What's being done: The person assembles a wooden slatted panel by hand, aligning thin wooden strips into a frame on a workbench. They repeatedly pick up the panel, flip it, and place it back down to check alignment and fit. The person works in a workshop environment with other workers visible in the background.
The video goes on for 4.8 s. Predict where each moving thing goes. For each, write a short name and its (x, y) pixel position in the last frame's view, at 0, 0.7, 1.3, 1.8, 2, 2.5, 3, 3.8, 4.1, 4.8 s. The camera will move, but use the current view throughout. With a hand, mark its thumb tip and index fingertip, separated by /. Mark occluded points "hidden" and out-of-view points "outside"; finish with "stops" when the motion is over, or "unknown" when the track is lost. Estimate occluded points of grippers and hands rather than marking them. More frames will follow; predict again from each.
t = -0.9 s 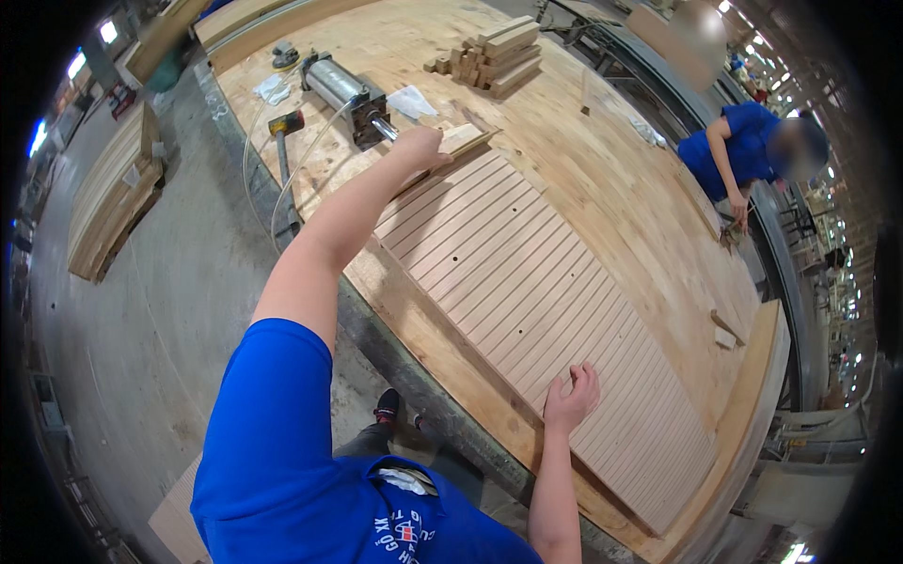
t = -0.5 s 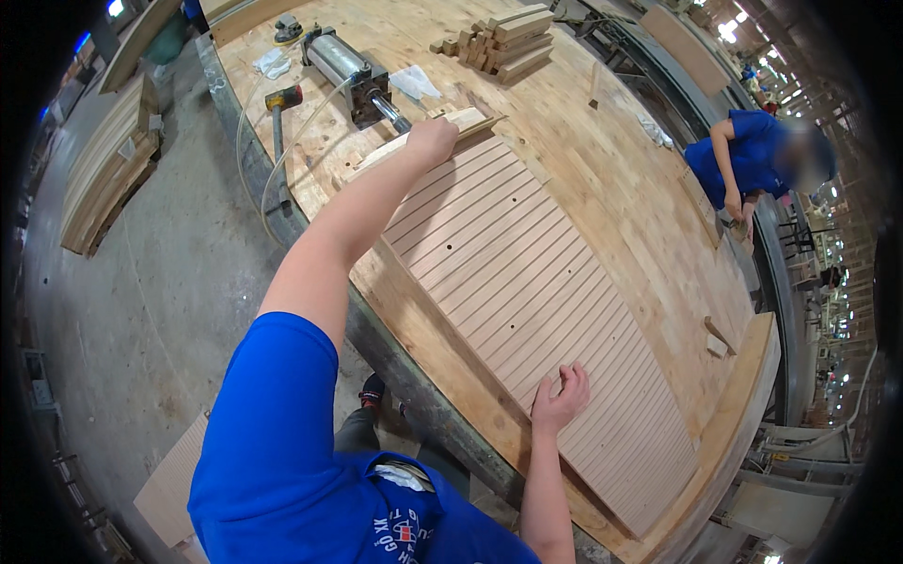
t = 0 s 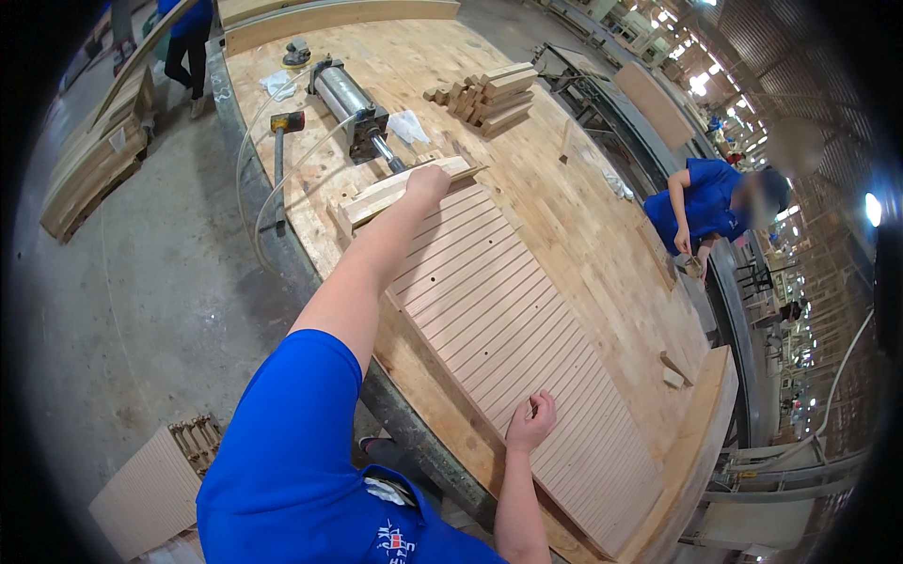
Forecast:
slatted wooden panel: (519, 350) (519, 350) (519, 350) (519, 350) (519, 350) (519, 350) (519, 350) (510, 365) (506, 372) (356, 375)
thin flat wooden strip: (440, 180) (299, 186) (304, 191) stops
left hand: (438, 184)/(436, 186) (288, 211)/(286, 214) (378, 329)/(379, 314) (516, 465)/(531, 454) (532, 464)/(548, 447) (541, 460)/(556, 441) (516, 409)/(523, 400) (447, 191)/(426, 201) (440, 181)/(412, 201) (166, 226)/(198, 228)
right hand: (524, 404)/(533, 398) (534, 404)/(539, 399) (529, 408)/(538, 399) (517, 490)/(514, 485) (530, 502)/(525, 495) (543, 488)/(534, 485) (535, 482)/(527, 472) unknown

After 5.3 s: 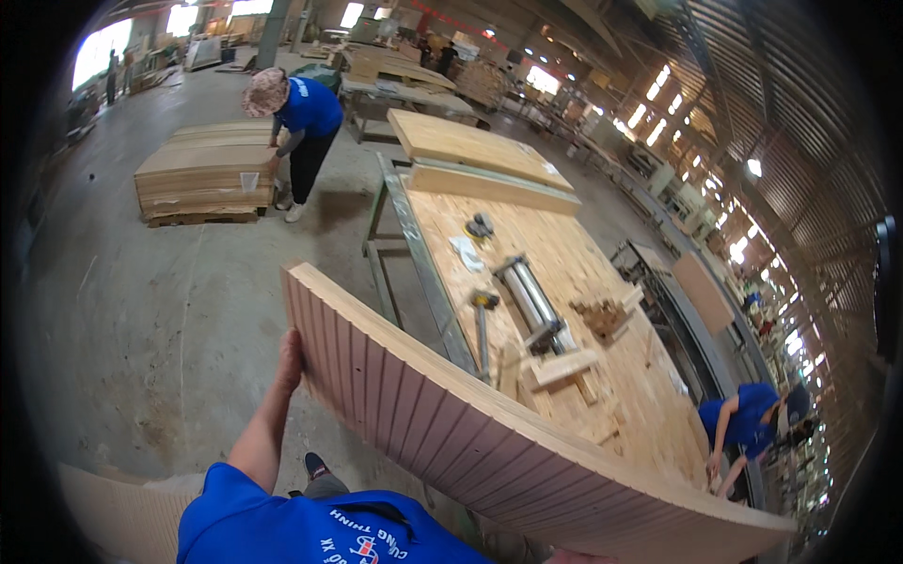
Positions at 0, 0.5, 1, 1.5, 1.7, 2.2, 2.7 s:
slatted wooden panel: (487, 444) (385, 285) (363, 175) (391, 127) (414, 113) (438, 124) (446, 125)
left hand: (290, 326)/(308, 323) (168, 286)/(182, 290) (182, 264)/(189, 280) (261, 166)/(272, 183) (310, 137)/(321, 153) (361, 139)/(364, 149) (383, 262)/(387, 265)

